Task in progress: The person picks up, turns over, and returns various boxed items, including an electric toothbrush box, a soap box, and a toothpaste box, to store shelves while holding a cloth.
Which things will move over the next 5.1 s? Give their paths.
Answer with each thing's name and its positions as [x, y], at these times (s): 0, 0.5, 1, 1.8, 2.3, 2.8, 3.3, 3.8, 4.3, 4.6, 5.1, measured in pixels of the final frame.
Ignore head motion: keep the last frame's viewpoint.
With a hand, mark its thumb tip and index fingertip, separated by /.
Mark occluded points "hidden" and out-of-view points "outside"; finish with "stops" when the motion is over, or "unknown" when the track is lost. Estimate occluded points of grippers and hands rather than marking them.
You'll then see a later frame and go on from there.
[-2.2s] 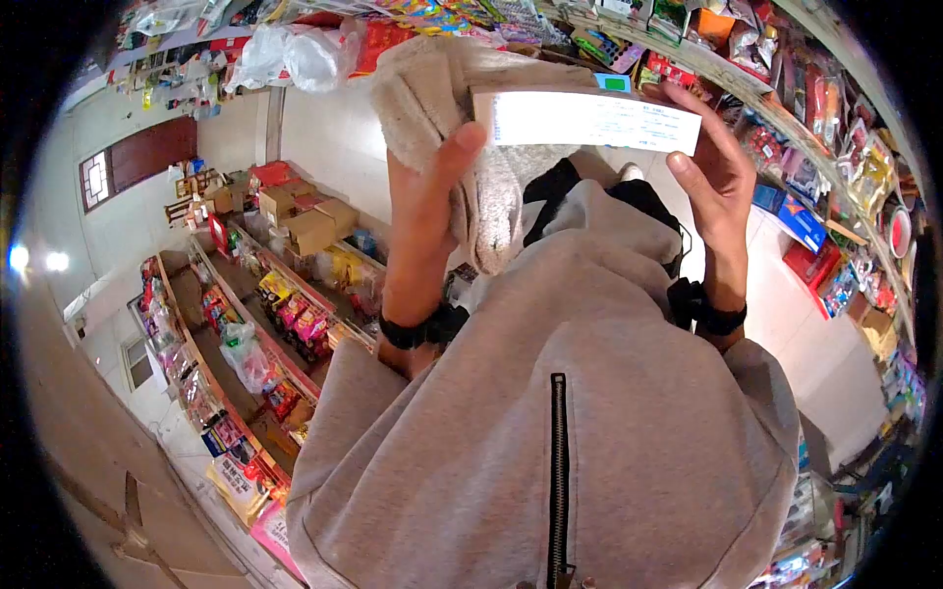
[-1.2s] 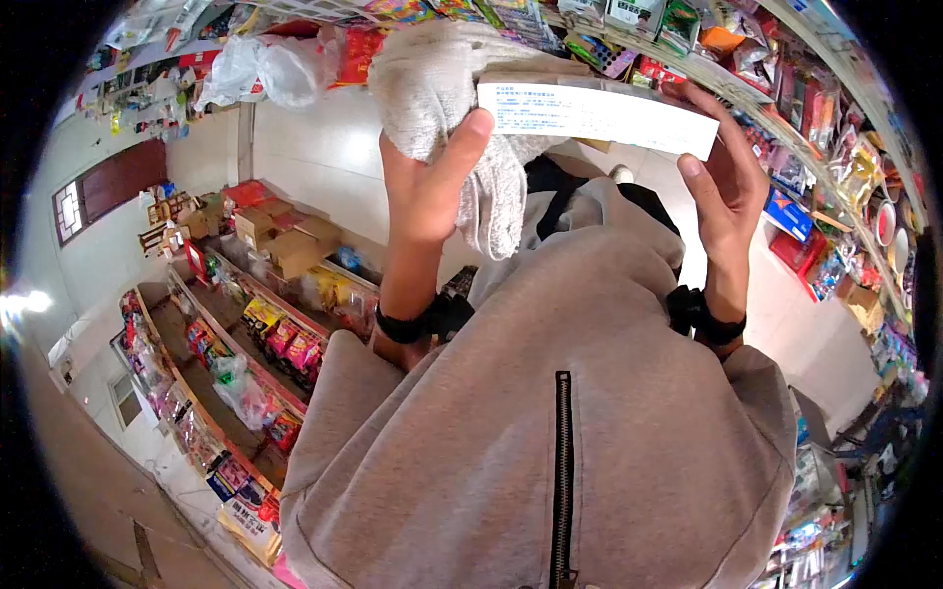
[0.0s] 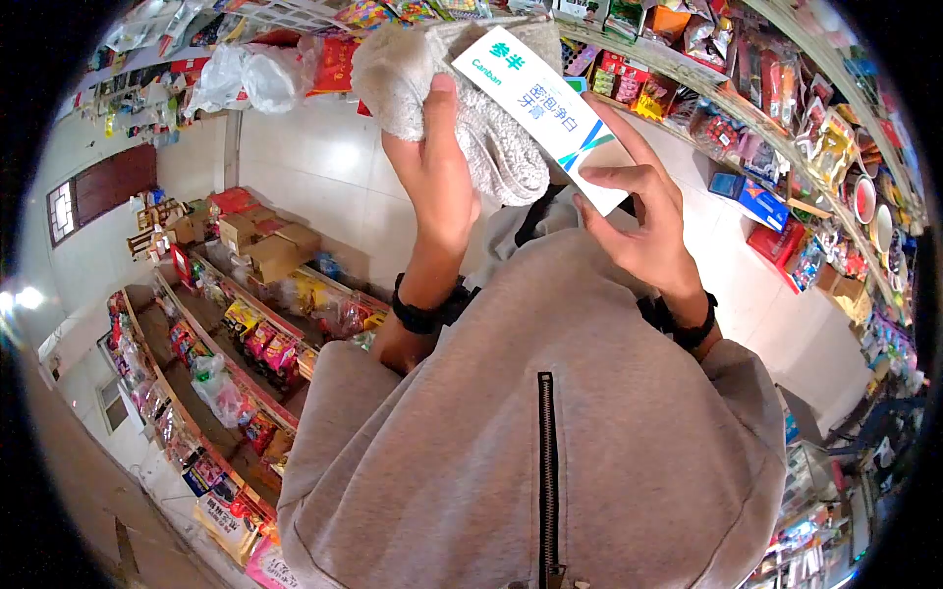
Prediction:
folded beige cloth: [464, 118] [428, 105] [453, 111] [477, 137] [488, 153] [478, 141] [375, 96] [330, 105] [323, 112] [331, 114] [344, 98]
white Canban toothpaste box: [545, 115] [525, 108] [527, 79] [507, 90] [516, 76] [593, 4] hidden hidden hidden hidden hidden
left hand: [450, 80]/[436, 57] [469, 79]/[433, 52] [458, 91]/[439, 58] [471, 105]/[478, 82] [477, 134]/[497, 112] [458, 135]/[461, 122] [354, 89]/[363, 81] [316, 106]/[322, 92] [304, 112]/[311, 100] [312, 112]/[321, 100] [323, 99]/[329, 91]
right hand: [589, 203]/[593, 170] [573, 160]/[570, 101] [561, 138]/[569, 82] [565, 157]/[544, 97] [579, 172]/[542, 115] [579, 18]/outside unknown

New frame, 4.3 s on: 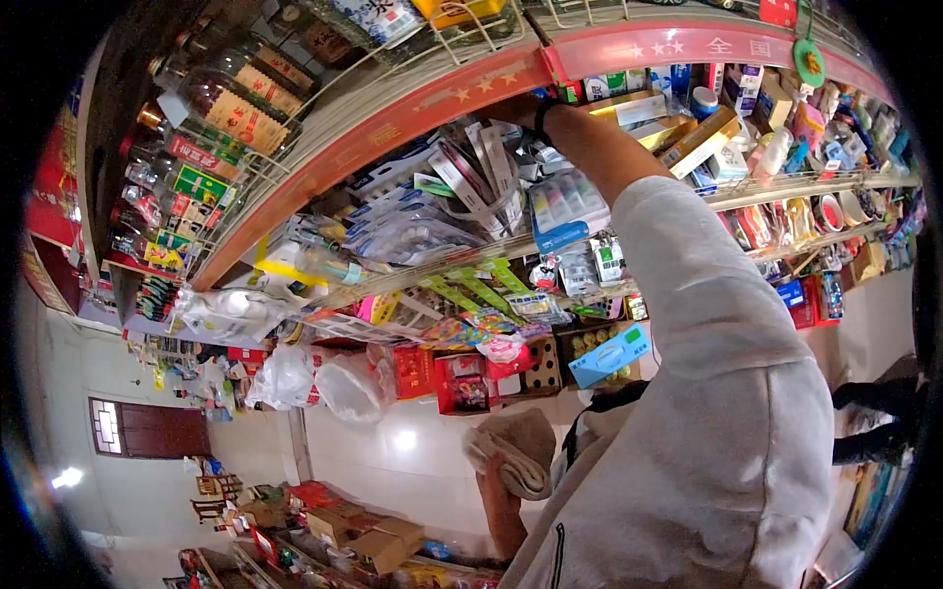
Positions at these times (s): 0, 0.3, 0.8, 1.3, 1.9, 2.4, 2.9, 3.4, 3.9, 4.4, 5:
folded beige cloth: [511, 451] [526, 452] [530, 437] [544, 406] [529, 397] [543, 406] [539, 412] [545, 407] [547, 412] [555, 402] [566, 385]
long gold and white box: [700, 140] [700, 140] [700, 140] [693, 150] [576, 98] hidden hidden hidden hidden hidden hidden
left hand: [498, 455]/[489, 440] [515, 455]/[505, 441] [519, 443]/[508, 432] [533, 407]/[525, 392] [517, 399]/[508, 384] [526, 413]/[517, 399] [525, 422]/[515, 406] [530, 414]/[520, 400] [533, 419]/[524, 406] [542, 408]/[531, 396] [551, 389]/[541, 376]
right hand: [480, 109]/[476, 97] [481, 116]/[476, 104] [515, 131]/[509, 122] [691, 158]/[671, 139] [560, 110]/[543, 95] [488, 122]/[486, 119] [473, 135]/[474, 128] [489, 113]/[485, 105] [491, 110]/[486, 102] [526, 124]/[516, 108] [682, 136]/[659, 114]

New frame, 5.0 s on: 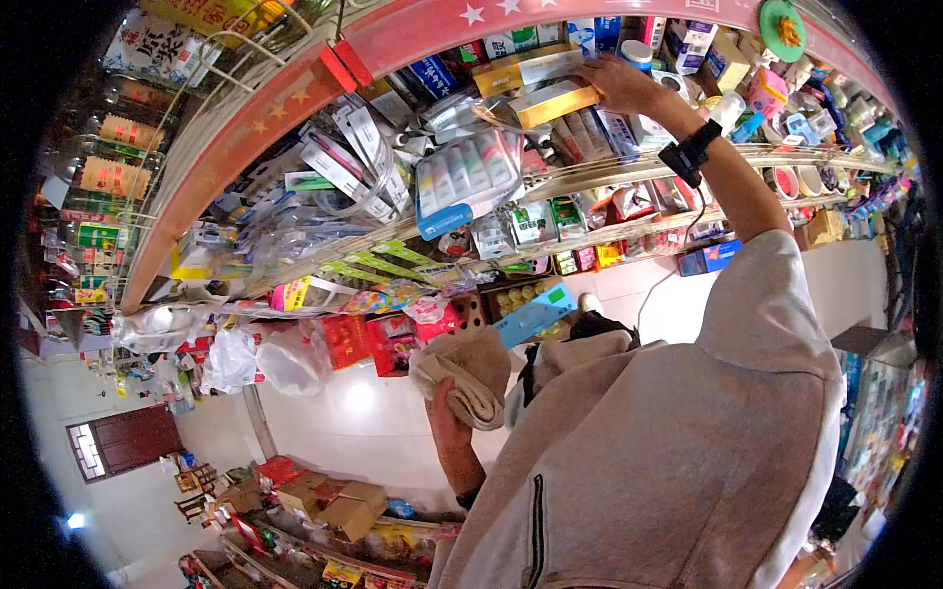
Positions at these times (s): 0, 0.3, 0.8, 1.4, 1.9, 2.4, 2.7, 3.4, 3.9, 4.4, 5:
folded beige cloth: [464, 374] [470, 378] [469, 381] [465, 389] [463, 395] [460, 402] [462, 403] [479, 383] [481, 394] [472, 405] [476, 410]
long gold and white box: [557, 100] [553, 90] [545, 88] [385, 94] [371, 106] hidden hidden hidden hidden hidden hidden
long gold and white box: [528, 69] [528, 69] [528, 69] [528, 69] [528, 69] [528, 69] [528, 69] [514, 71] [434, 85] [377, 106] [379, 111]
left hand: [447, 382]/[440, 364] [453, 384]/[446, 368] [453, 388]/[445, 372] [451, 393]/[442, 377] [445, 401]/[437, 385] [445, 412]/[438, 397] [447, 411]/[439, 397] [463, 387]/[455, 371] [467, 398]/[458, 382] [459, 413]/[450, 399] [460, 416]/[452, 402]
right hand: [602, 95]/[576, 70] [605, 83]/[581, 47] [583, 89]/[564, 52] [408, 83]/[390, 58] [382, 97]/[378, 82] [340, 94]/[340, 84] [361, 98]/[351, 82] [537, 68]/[532, 49] [440, 79]/[442, 49] [391, 119]/[398, 89] [399, 118]/[399, 87]

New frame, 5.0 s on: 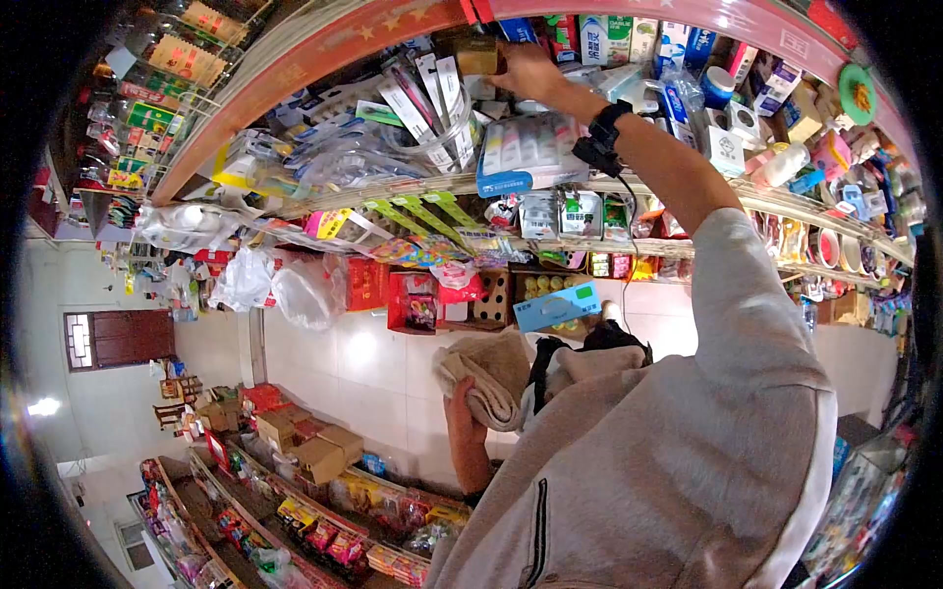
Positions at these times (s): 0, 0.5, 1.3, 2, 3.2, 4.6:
folded beige cloth: [485, 377] [490, 366] [505, 165] [507, 162] [511, 260] [511, 352]
long gold and white box: [476, 59] [506, 55] [539, 50] [599, 40] [480, 152] [445, 292]
left hand: [468, 378]/[462, 364] [475, 363]/[447, 334] [512, 132]/[501, 124] [516, 133]/[507, 110] [494, 256]/[507, 207] [497, 351]/[491, 315]
right hand: [484, 77]/[490, 49] [500, 66]/[512, 42] [522, 61]/[527, 37] [580, 38]/[586, 21] [523, 137]/[505, 113] [619, 77]/[628, 68]

